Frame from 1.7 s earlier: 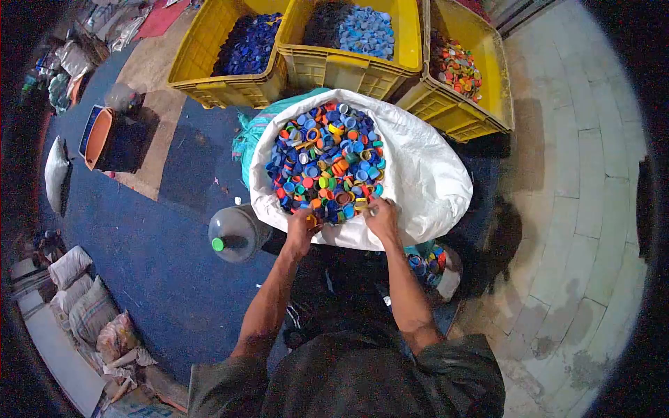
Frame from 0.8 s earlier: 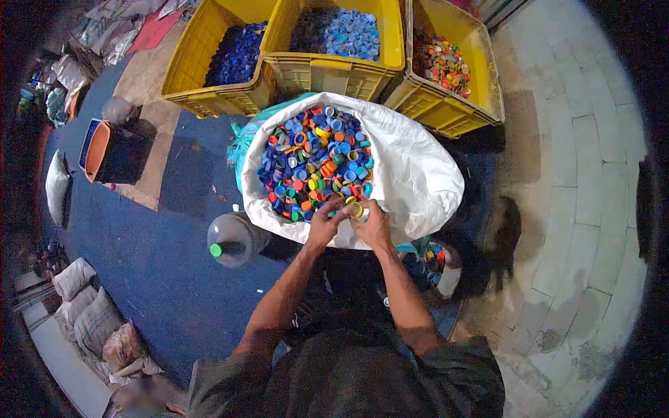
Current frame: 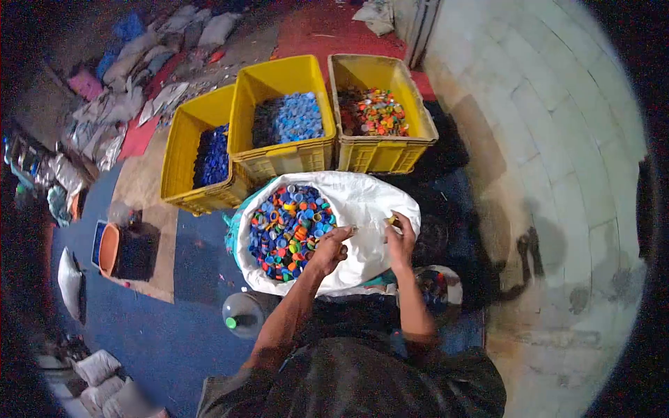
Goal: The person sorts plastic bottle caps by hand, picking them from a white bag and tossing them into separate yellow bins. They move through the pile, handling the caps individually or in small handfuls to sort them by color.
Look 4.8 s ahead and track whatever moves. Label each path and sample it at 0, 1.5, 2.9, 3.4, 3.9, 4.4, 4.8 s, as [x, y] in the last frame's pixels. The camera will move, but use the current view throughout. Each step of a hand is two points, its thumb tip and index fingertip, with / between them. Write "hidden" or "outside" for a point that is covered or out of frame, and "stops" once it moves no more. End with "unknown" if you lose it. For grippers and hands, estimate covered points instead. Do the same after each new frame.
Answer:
orange and red bottle caps: hidden hidden [294, 233] [310, 252] [326, 266] [327, 263] [306, 263]
left hand: [348, 230]/[354, 232] [336, 117]/[356, 120] [269, 280]/[271, 280] [287, 250]/[281, 249] [293, 239]/[284, 237] [284, 249]/[286, 249] [255, 286]/[255, 292]
right hand: [387, 223]/[392, 213] [423, 140]/[416, 136] [298, 236]/[297, 228] [316, 243]/[315, 240] [328, 266]/[327, 261] [327, 253]/[329, 254] [279, 263]/[278, 257]

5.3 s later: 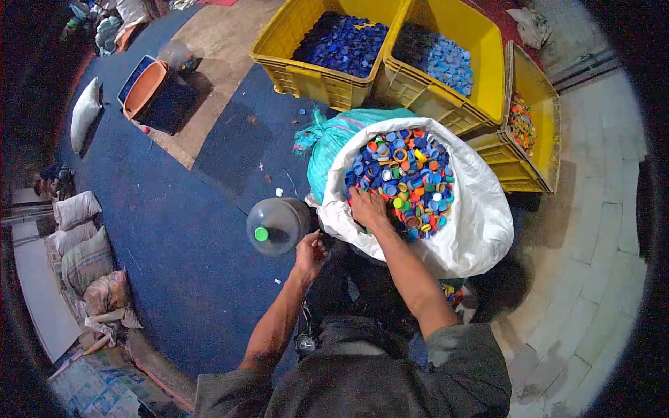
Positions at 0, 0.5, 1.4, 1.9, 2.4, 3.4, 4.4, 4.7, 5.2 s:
orange and red bottle caps: [390, 218] [362, 200] [428, 244] [431, 250] [442, 272] hidden hidden hidden hidden
left hand: [317, 231]/[318, 239] [337, 223]/[336, 228] [387, 207]/[381, 192] [388, 204]/[380, 202] [436, 234]/[436, 236] [485, 158]/[491, 168] [343, 232]/[345, 231] [331, 223]/[332, 223] [333, 226]/[334, 224]
right hand: [357, 201]/[356, 194] [362, 201]/[366, 186] [443, 240]/[432, 230] [444, 243]/[435, 235] [452, 264]/[448, 256] [539, 235]/[531, 224] [396, 186]/[406, 166] [390, 184]/[399, 158] [392, 182]/[396, 160]

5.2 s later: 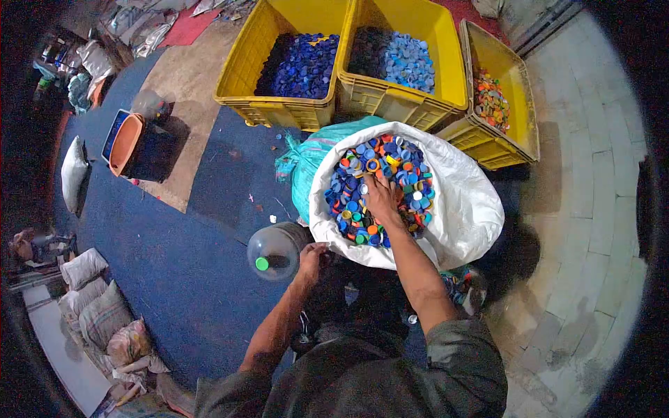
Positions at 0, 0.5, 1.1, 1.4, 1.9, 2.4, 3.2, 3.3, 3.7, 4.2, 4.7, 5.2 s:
white bottle caps: [364, 189] [398, 217] [430, 249] [432, 255] [431, 255] [413, 244] [407, 237] [406, 236] [403, 232] [436, 249] stops
pale grey bottle caps: hidden hidden hidden hidden hidden [367, 222] [349, 237] [349, 235] [349, 222] [363, 229] [377, 235] [389, 241]
left hand: [323, 245]/[324, 244] [339, 237]/[338, 237] [366, 221]/[360, 216] [370, 212]/[366, 197] [372, 208]/[370, 195] [361, 218]/[365, 213] [344, 234]/[350, 226] [343, 233]/[351, 226] [345, 218]/[353, 216] [391, 243]/[387, 228] [399, 240]/[397, 227] [396, 242]/[389, 233]
right hand: [368, 193]/[368, 172] [390, 219]/[399, 210] [434, 236]/[433, 240] [432, 241]/[431, 245] [432, 241]/[431, 246] [406, 244]/[411, 240] [382, 243]/[384, 233] [383, 245]/[384, 232] [397, 237]/[409, 228] [442, 249]/[438, 242] stops

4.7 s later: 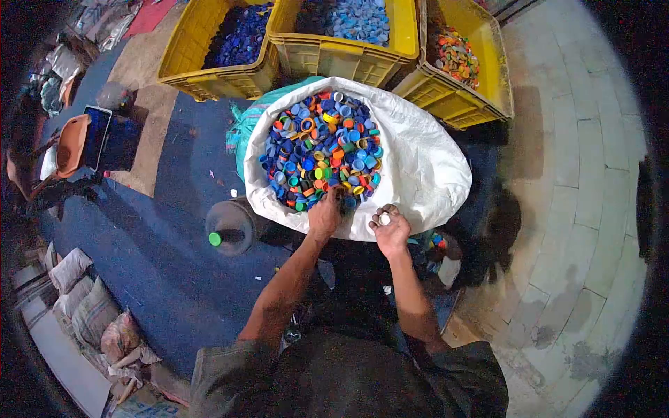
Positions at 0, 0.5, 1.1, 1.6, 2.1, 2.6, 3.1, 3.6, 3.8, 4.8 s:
white bottle caps: [385, 218] [381, 215] [375, 216] [367, 212] [379, 165] [476, 36] hidden hidden hidden hidden
pale grey bottle caps: [309, 199] [325, 205] hidden hidden [342, 154] hidden hidden hidden hidden hidden
left hand: [340, 205]/[337, 190] [334, 206]/[325, 197] [294, 197]/[294, 199] [312, 203]/[315, 204] [346, 149]/[346, 151] [444, 1]/[460, 24] [298, 179]/[298, 185] [262, 203]/[264, 206] [248, 203]/[252, 205] [263, 202]/[267, 200]
right hand: [392, 215]/[387, 209] [391, 210]/[385, 205] [374, 201]/[373, 208] [372, 201]/[368, 199] [387, 156]/[379, 150] [504, 72]/[497, 64] [395, 190]/[400, 185] [326, 186]/[331, 180] [313, 163]/[314, 151] [318, 150]/[313, 136]

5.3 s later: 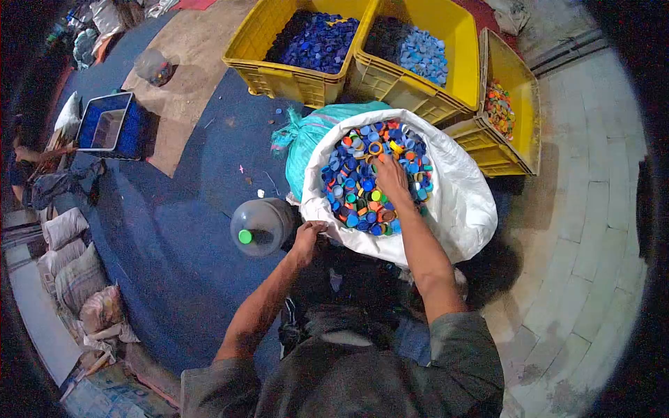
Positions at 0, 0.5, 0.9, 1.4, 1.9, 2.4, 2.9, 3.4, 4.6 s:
dark blue bottle caps: hidden hidden [386, 178] [409, 242] [409, 253] [404, 257] [398, 262] [388, 269] [444, 300]
dark blue bottle caps: hidden hidden hidden hidden [362, 219] [316, 231] [335, 238] [368, 251] [412, 278]
left hand: [323, 225]/[325, 224] [334, 222]/[334, 221] [330, 218]/[327, 213] [368, 228]/[365, 216] [372, 219]/[367, 209] [314, 220]/[316, 224] [334, 224]/[333, 228] [359, 233]/[374, 237] [410, 275]/[419, 256]
right hand: [380, 172]/[374, 159] [363, 182]/[368, 169] [377, 173]/[379, 174] [420, 237]/[418, 232] [410, 242]/[411, 241] [362, 231]/[375, 221] [361, 224]/[371, 216] [367, 265]/[385, 248] [419, 299]/[438, 278]

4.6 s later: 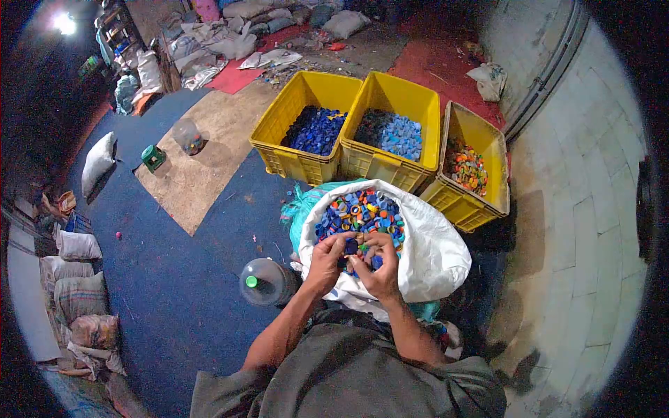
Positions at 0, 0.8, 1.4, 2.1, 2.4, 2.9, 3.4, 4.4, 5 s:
dark blue bottle caps: [375, 262] [364, 257] [335, 193] hidden hidden hidden hidden hidden hidden
dark blue bottle caps: [350, 247] [330, 247] [306, 193] hidden hidden hidden hidden hidden hidden
left hand: [345, 239]/[355, 235] [323, 229]/[335, 230] [297, 176]/[310, 180] [296, 240]/[299, 241] [298, 262]/[298, 262] [306, 257]/[303, 255] [320, 246]/[311, 241] [311, 246]/[314, 246] [317, 263]/[314, 265]
right hand: [355, 258]/[367, 245] [371, 244]/[361, 239] [346, 190]/[344, 192] [348, 262]/[353, 260] [331, 251]/[334, 241] [326, 244]/[324, 232] [350, 240]/[354, 234] [346, 265]/[340, 256] [341, 263]/[329, 253]

